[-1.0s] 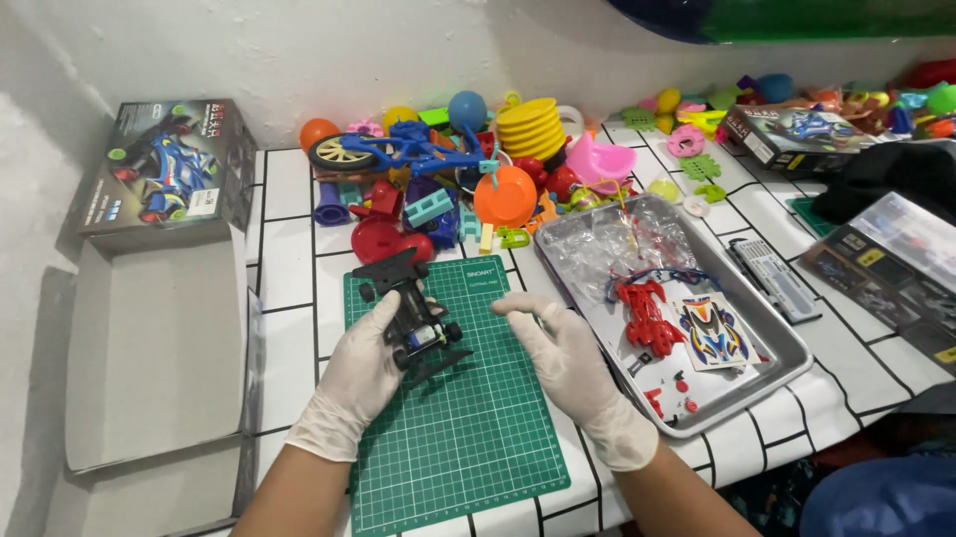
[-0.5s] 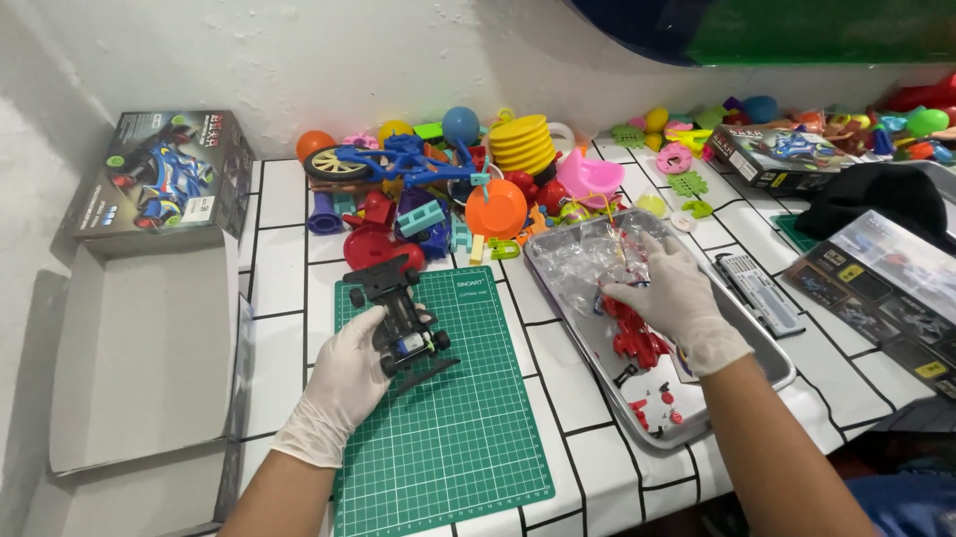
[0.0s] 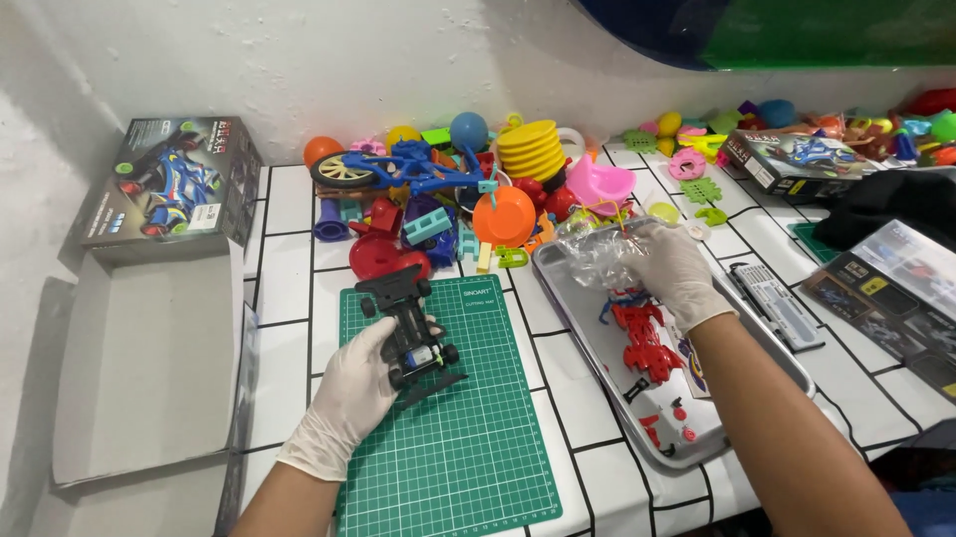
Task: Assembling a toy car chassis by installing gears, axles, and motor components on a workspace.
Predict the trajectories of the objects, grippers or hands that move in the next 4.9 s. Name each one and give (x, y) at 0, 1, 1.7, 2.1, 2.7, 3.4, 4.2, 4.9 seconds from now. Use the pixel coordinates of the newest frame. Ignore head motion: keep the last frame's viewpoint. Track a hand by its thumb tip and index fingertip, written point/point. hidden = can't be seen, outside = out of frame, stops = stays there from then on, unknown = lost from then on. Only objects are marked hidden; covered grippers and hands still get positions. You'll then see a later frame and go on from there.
black toy car chassis: (409, 334) (447, 368) (368, 328) (371, 328) (397, 337) (397, 335) (401, 337) (408, 334)
red toy car body shell: (645, 340) (645, 340) (645, 340) (645, 340) (645, 340) (645, 340) (645, 334) (678, 320)
crumpled clear plastic bag: (605, 260) (596, 282) stops
blue and white battery: hidden hidden (706, 391) (706, 391) (734, 367) (688, 268) hidden hidden
left hand: (396, 319)/(425, 307) (443, 343)/(459, 333) (354, 324)/(373, 303) (390, 357)/(389, 308) (385, 329)/(414, 315) (379, 318)/(417, 315) (406, 367)/(415, 317) (403, 341)/(425, 317)
right hand: (618, 258)/(627, 231) (455, 340)/(452, 304) (605, 399)/(604, 352) (732, 411)/(732, 390) (725, 376)/(704, 364) (672, 278)/(652, 250) (645, 375)/(657, 332) (654, 366)/(684, 376)

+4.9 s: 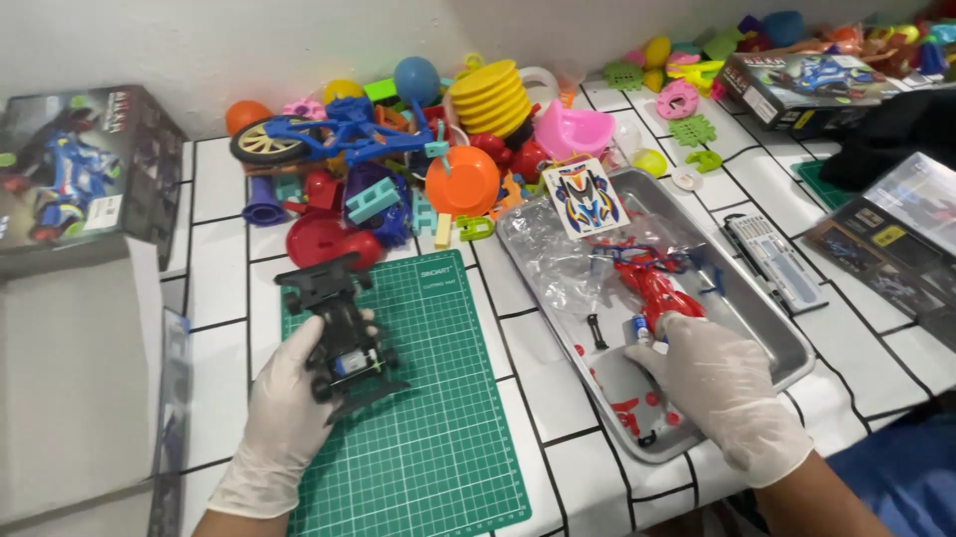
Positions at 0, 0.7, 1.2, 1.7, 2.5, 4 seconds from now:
black toy car chassis: (342, 336) (345, 347) (345, 338) (351, 337) (359, 339) (363, 346)
red toy car body shell: (659, 292) (635, 307) stops
blue and white battery: hidden (166, 487) (291, 330) (288, 341) hidden (242, 378)
blue and white battery: (642, 330) (493, 298) (420, 252) (417, 271) (379, 324) (357, 344)
left hand: (335, 345)/(361, 314) (315, 333)/(375, 324) (325, 317)/(352, 310) (329, 316)/(356, 311) (334, 321)/(357, 316) (346, 313)/(370, 300)
right hand: (632, 345)/(666, 353) (501, 303)/(493, 315) (419, 250)/(407, 246) (416, 267)/(418, 240) (382, 323)/(381, 304) (352, 344)/(356, 309)

